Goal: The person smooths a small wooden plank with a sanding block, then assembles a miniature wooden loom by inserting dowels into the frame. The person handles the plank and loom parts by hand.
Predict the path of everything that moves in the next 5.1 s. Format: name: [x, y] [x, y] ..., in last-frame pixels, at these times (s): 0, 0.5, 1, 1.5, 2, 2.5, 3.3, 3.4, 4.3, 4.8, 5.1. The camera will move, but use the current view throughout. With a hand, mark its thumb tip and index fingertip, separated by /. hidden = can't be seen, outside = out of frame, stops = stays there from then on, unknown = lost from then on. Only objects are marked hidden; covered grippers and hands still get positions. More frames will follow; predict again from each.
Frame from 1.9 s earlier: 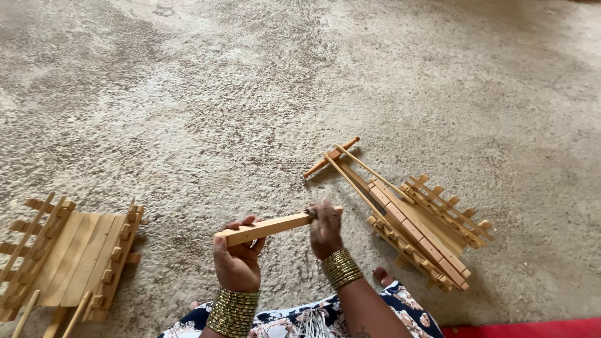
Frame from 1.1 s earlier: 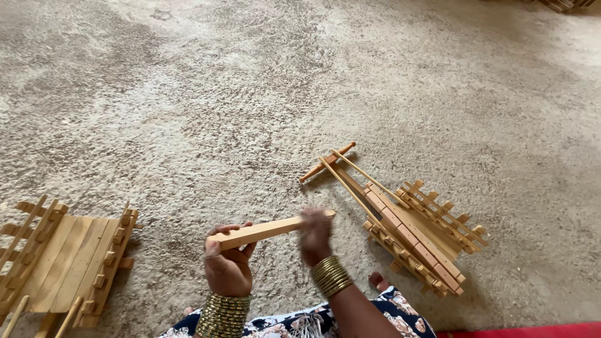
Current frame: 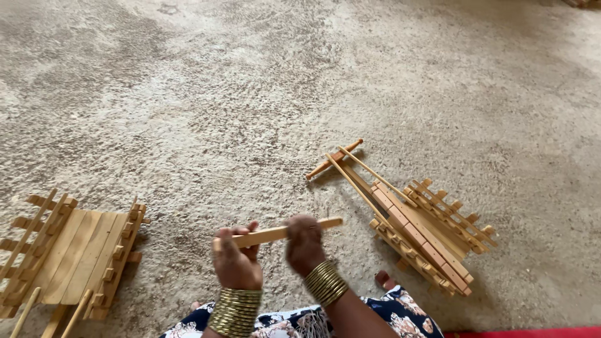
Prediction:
long notched wooden plank: [277, 234] [283, 241] [285, 244] [271, 241] [267, 239] [208, 244] [201, 257] [200, 258] [238, 244] [244, 239] [243, 244]
small grey sandpaper piece: hidden hidden [264, 251] [295, 236] [302, 230] [273, 234] [268, 228] [288, 226] [300, 223] [307, 221] [306, 221]
left hand: [223, 229]/[233, 234] [245, 254]/[235, 242] [249, 257]/[242, 244] [233, 249]/[230, 247] [209, 246]/[215, 244] [237, 233]/[254, 231] [226, 233]/[237, 235] [221, 234]/[235, 233] [260, 226]/[268, 227] [254, 228]/[263, 223] [244, 229]/[258, 225]
right hand: [288, 226]/[283, 225] [278, 242]/[269, 236] [266, 244]/[265, 241] [296, 233]/[290, 234] [303, 224]/[297, 223] [273, 240]/[275, 225] [272, 234]/[268, 225] [286, 224]/[284, 213] [280, 228]/[275, 225] [306, 214]/[306, 206] [266, 244]/[260, 231]

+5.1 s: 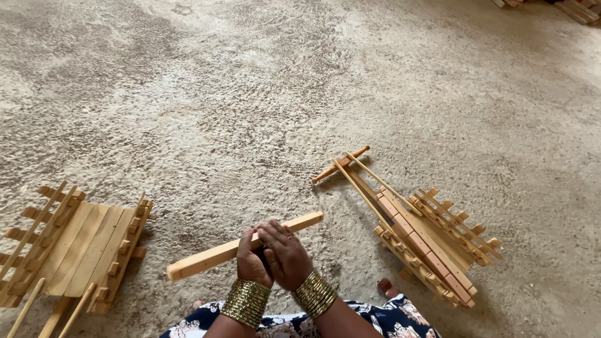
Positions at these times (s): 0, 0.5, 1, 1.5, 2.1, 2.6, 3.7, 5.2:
long notched wooden plank: [246, 245] [245, 244] [239, 237] [241, 240] [241, 239] [245, 237] [262, 237] [249, 205]
left hand: [248, 230]/[261, 226] [261, 235]/[265, 227] [253, 235]/[253, 223] [258, 239]/[254, 228] [252, 235]/[250, 228] [259, 231]/[251, 225] [270, 226]/[268, 215] [251, 213]/[261, 210]
right hand: [269, 246]/[263, 232] [280, 231]/[275, 222] [310, 220]/[310, 212] [311, 226]/[306, 212] [313, 237]/[302, 233] [312, 213]/[305, 209] [302, 240]/[291, 226] [284, 237]/[277, 223]

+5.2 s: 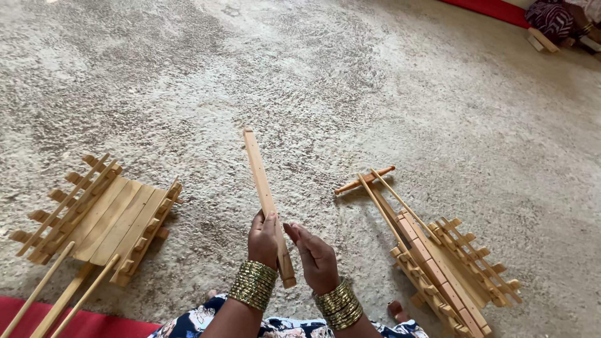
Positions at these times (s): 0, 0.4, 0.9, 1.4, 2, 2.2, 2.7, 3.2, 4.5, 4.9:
long notched wooden plank: [268, 205] [242, 208] [266, 220] [288, 231] [244, 212] [258, 211] [292, 224] [271, 209] [278, 221] [265, 214]
small grey sandpaper piece: hidden hidden [261, 245] [262, 250] [264, 257] [272, 246] [288, 240] [284, 255] [278, 243] [272, 257]
left hand: [269, 212]/[278, 211] [240, 210]/[254, 212] [262, 220]/[275, 223] [284, 231]/[292, 229] [233, 207]/[248, 211] [253, 205]/[261, 209] [285, 220]/[294, 223] [266, 210]/[276, 216] [274, 220]/[286, 224] [258, 214]/[274, 217]
right hand: [299, 241]/[294, 227] [275, 264]/[258, 268] [276, 255]/[264, 255] [286, 240]/[279, 233] [288, 260]/[277, 264] [285, 256]/[276, 250] [302, 246]/[290, 237] [295, 258]/[285, 253] [290, 251]/[280, 244] [287, 259]/[277, 257]

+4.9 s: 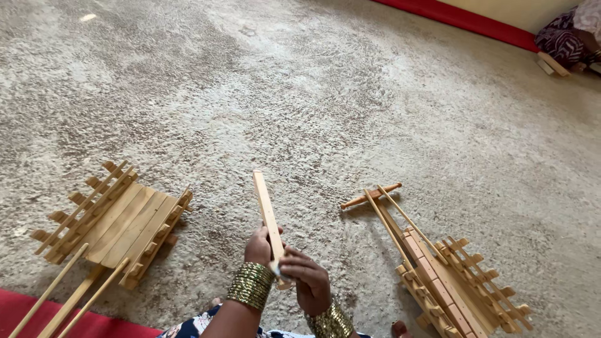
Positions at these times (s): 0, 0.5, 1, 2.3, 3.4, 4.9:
long notched wooden plank: [270, 225] [283, 233] [259, 224] [272, 226] [291, 231] [288, 231]
small grey sandpaper piece: [276, 269] [283, 258] [272, 272] [284, 291] hidden [290, 282]
left hand: [264, 225]/[280, 228] [279, 228]/[293, 230] [256, 220]/[268, 225] [264, 227]/[279, 232] [286, 235]/[296, 238] [280, 230]/[297, 237]
right hand: [291, 271]/[281, 269] [291, 265]/[285, 259] [283, 278]/[275, 278] [299, 293]/[287, 292] [314, 279]/[303, 272] [306, 289]/[292, 279]

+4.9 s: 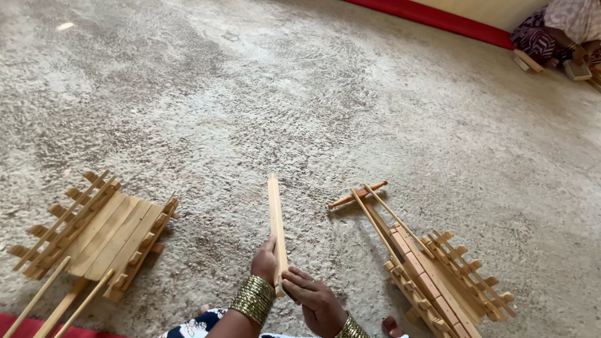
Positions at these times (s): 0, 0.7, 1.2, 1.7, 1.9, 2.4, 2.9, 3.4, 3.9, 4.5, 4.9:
long notched wooden plank: [278, 234] [274, 236] [297, 248] [309, 251] [291, 241] [290, 240] [269, 222] [277, 223] [266, 221] [273, 225] [304, 239]
small grey sandpaper piece: [281, 284] [284, 278] hidden hidden hidden [303, 271] [293, 278] [286, 277] [285, 275] hidden hidden
left hand: [270, 233]/[287, 240] [266, 233]/[283, 237] [288, 249]/[303, 252] [311, 250]/[322, 263] [288, 243]/[304, 253] [292, 240]/[303, 252] [273, 227]/[281, 234] [271, 237]/[283, 239] [272, 232]/[280, 239] [275, 232]/[283, 232] [297, 250]/[303, 242]
right hand: [297, 291]/[284, 282] [300, 288]/[287, 275] [304, 275]/[295, 266] [321, 275]/[315, 251] [304, 270]/[298, 253] [308, 272]/[300, 259] [309, 281]/[297, 277] [299, 279]/[288, 275] [298, 280]/[289, 272] [317, 275]/[308, 267] [319, 275]/[311, 262]

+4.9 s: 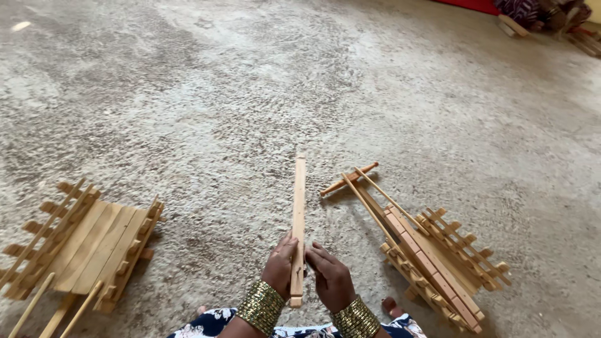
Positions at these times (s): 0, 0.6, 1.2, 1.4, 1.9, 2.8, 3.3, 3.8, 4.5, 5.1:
long notched wooden plank: [299, 229] [324, 257] [305, 247] [305, 248] [304, 250] [302, 251] [302, 253] [301, 254] [301, 253] [285, 237]
left hand: [293, 241]/[298, 232] [312, 260]/[324, 268] [300, 253]/[305, 246] [304, 254]/[305, 245] [301, 255]/[305, 246] [306, 259]/[306, 259] [304, 256]/[305, 249] [299, 254]/[302, 251] [302, 250]/[302, 243] [276, 238]/[289, 239]
right hand: [317, 263]/[308, 251] [336, 240]/[330, 224] [307, 257]/[299, 243] [307, 258]/[299, 245] [307, 258]/[299, 244] [303, 261]/[297, 244] [303, 260]/[297, 244] [302, 261]/[295, 244] [302, 260]/[296, 242] [293, 268]/[286, 258]

